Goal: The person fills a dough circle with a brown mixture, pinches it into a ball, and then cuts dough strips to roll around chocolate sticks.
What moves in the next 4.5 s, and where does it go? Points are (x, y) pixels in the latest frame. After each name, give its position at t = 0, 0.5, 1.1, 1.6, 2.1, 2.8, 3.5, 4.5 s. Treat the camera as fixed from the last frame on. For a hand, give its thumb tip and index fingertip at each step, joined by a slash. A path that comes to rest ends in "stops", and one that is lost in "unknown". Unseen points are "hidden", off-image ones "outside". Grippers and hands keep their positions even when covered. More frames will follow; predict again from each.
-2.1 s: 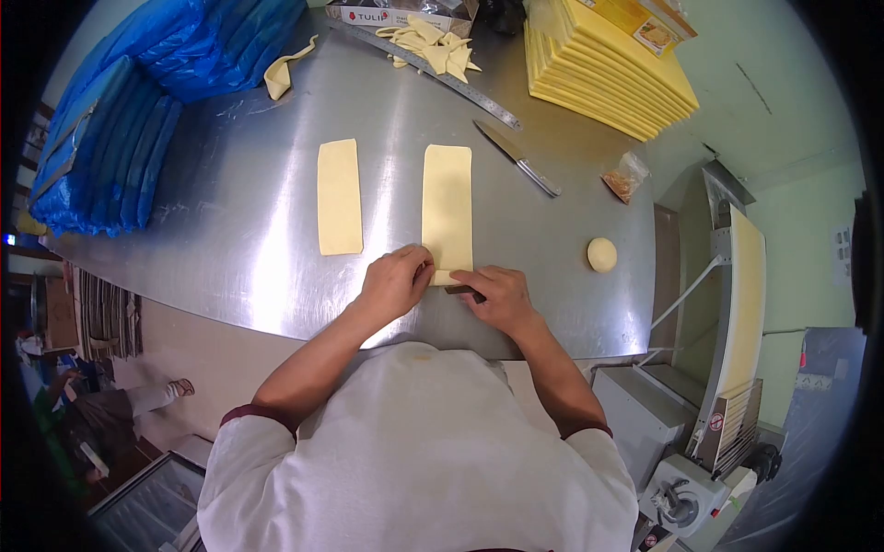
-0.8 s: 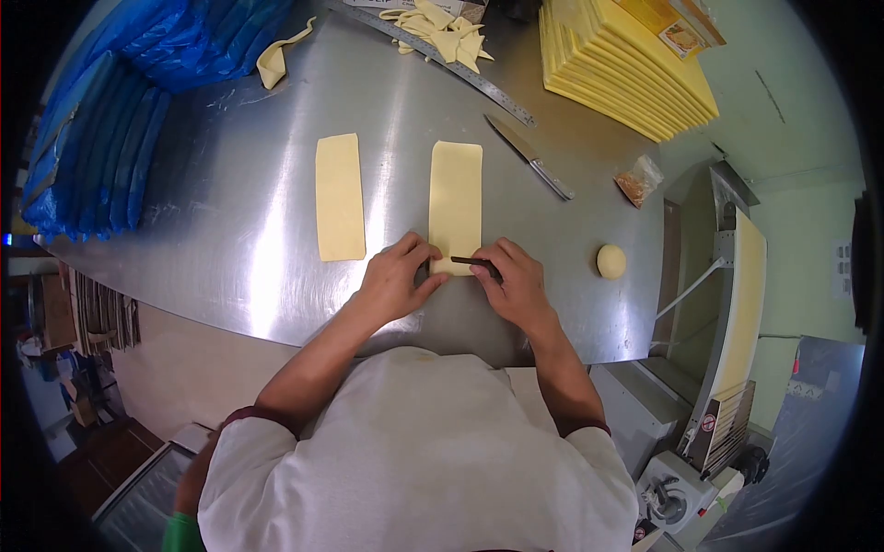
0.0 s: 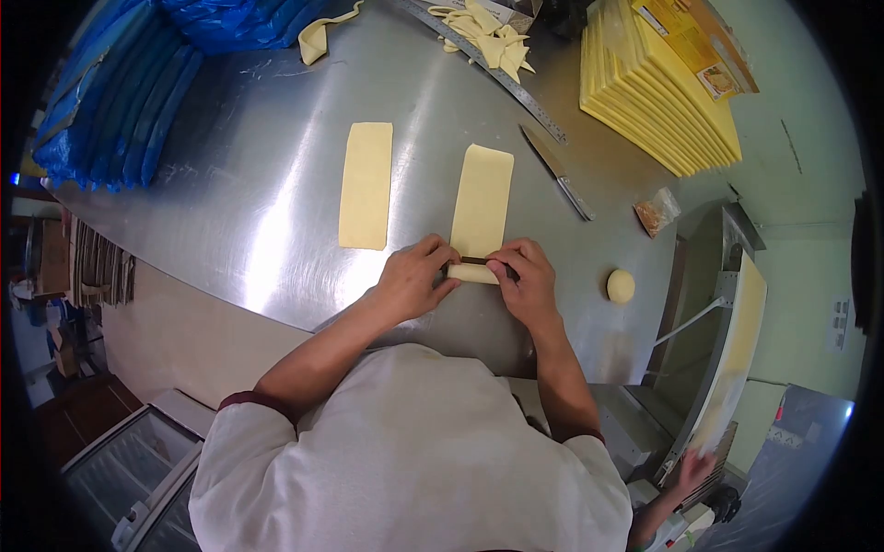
pastry dough strip: (481, 214) (481, 215) (480, 213) (482, 214) (485, 206) (488, 191) (490, 176) (495, 152)
dark chocolate stick: (511, 273) (507, 265) (511, 273) (515, 282) (510, 271) (514, 244) (524, 201) hidden
left hand: (456, 284)/(452, 260) (457, 285)/(460, 257) (456, 281)/(456, 259) (457, 282)/(456, 258) (465, 266)/(461, 248) (472, 231)/(469, 211) (478, 192)/(472, 172) (488, 163)/(478, 139)
right hand: (488, 265)/(492, 255) (479, 267)/(478, 256) (485, 275)/(493, 258) (494, 280)/(502, 266) (494, 270)/(499, 251) (492, 240)/(499, 221) (502, 197)/(512, 177) (524, 200)/(532, 182)

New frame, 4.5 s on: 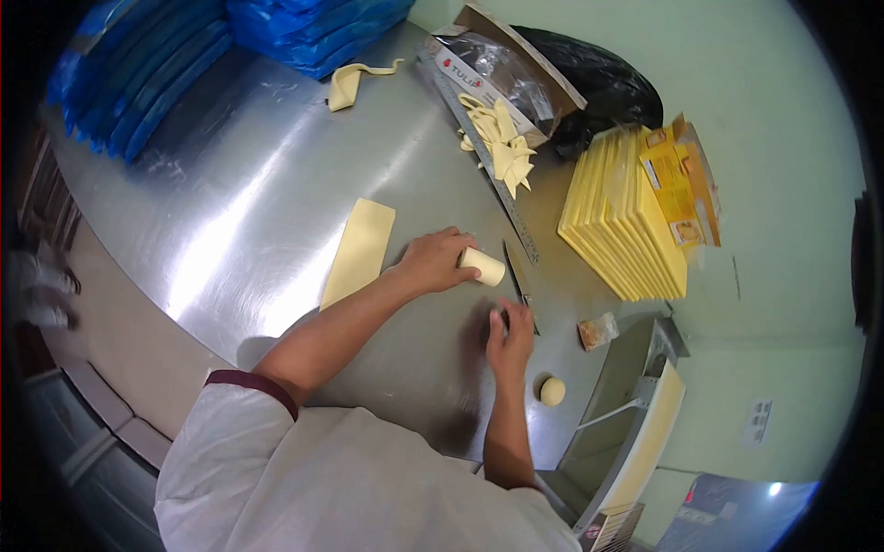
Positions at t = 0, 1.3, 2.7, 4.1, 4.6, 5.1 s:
pastry dough strip: (482, 268) (480, 272) (455, 271) (454, 275) (456, 273) (476, 275)
dark chocolate stick: hidden hidden hidden hidden (365, 333) (321, 336)
left hand: (474, 277)/(470, 251) (459, 290)/(465, 259) (446, 287)/(454, 276) (437, 292)/(447, 280) (382, 329)/(393, 330) (309, 309)/(328, 312)
right hand: (494, 315)/(504, 300) (480, 286)/(487, 264) (450, 235)/(462, 208) (453, 237)/(472, 208) (457, 239)/(480, 210) (511, 283)/(520, 262)

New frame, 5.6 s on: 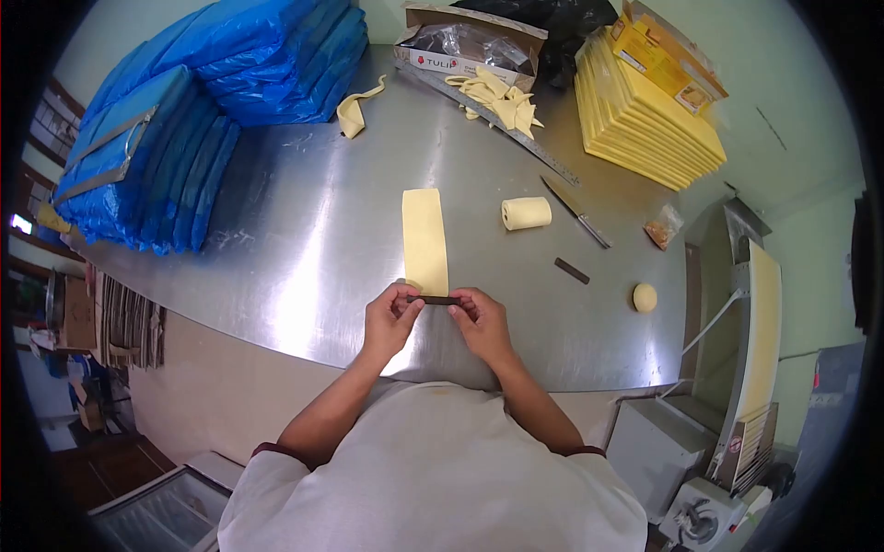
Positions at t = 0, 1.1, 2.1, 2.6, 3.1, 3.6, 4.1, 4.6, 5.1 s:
dark chocolate stick: (435, 299) (425, 292) (429, 279) (429, 280) (423, 276) hidden hidden hidden hidden
left hand: (420, 305)/(418, 296) (414, 298)/(413, 286) (414, 282)/(414, 274) (417, 285)/(416, 275) (420, 280)/(416, 272) (419, 288)/(421, 274) (414, 283)/(413, 268) (409, 262)/(404, 256) (418, 273)/(412, 258)
right hand: (450, 307)/(452, 294) (441, 303)/(442, 287) (438, 286)/(438, 271) (438, 288)/(441, 277) (439, 287)/(437, 279) (441, 289)/(436, 273) (442, 282)/(438, 267) (442, 267)/(442, 254) (438, 271)/(437, 255)

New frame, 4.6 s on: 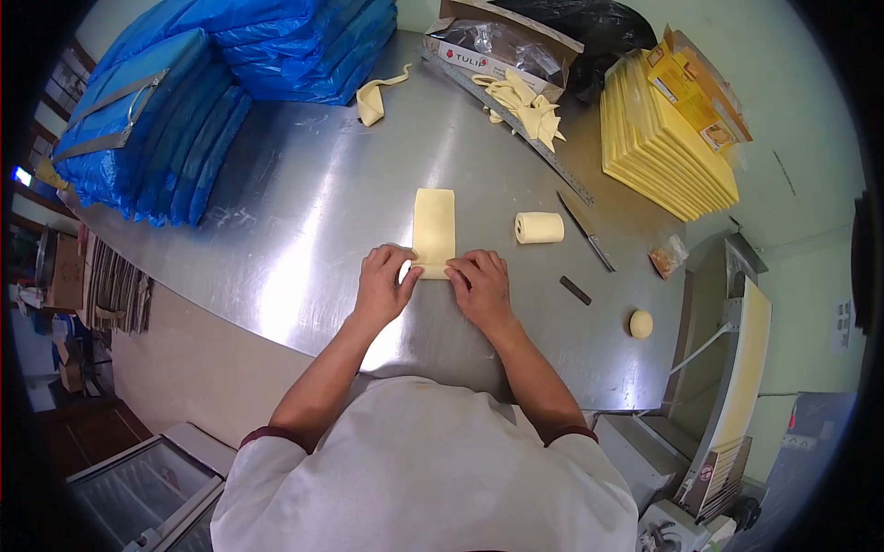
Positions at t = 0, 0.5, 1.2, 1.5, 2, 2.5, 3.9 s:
pastry dough strip: (434, 235) (434, 232) (434, 227) (435, 224) (435, 222) (434, 214) (428, 215)
left hand: (418, 266)/(413, 260) (426, 278)/(421, 262) (427, 263)/(424, 247) (427, 255)/(424, 237) (428, 254)/(425, 234) (430, 238)/(425, 216) (427, 248)/(424, 224)
right hand: (450, 274)/(452, 262) (446, 278)/(446, 261) (447, 261)/(448, 246) (444, 261)/(447, 242) (445, 255)/(450, 236) (444, 237)/(445, 220) (444, 238)/(446, 218)

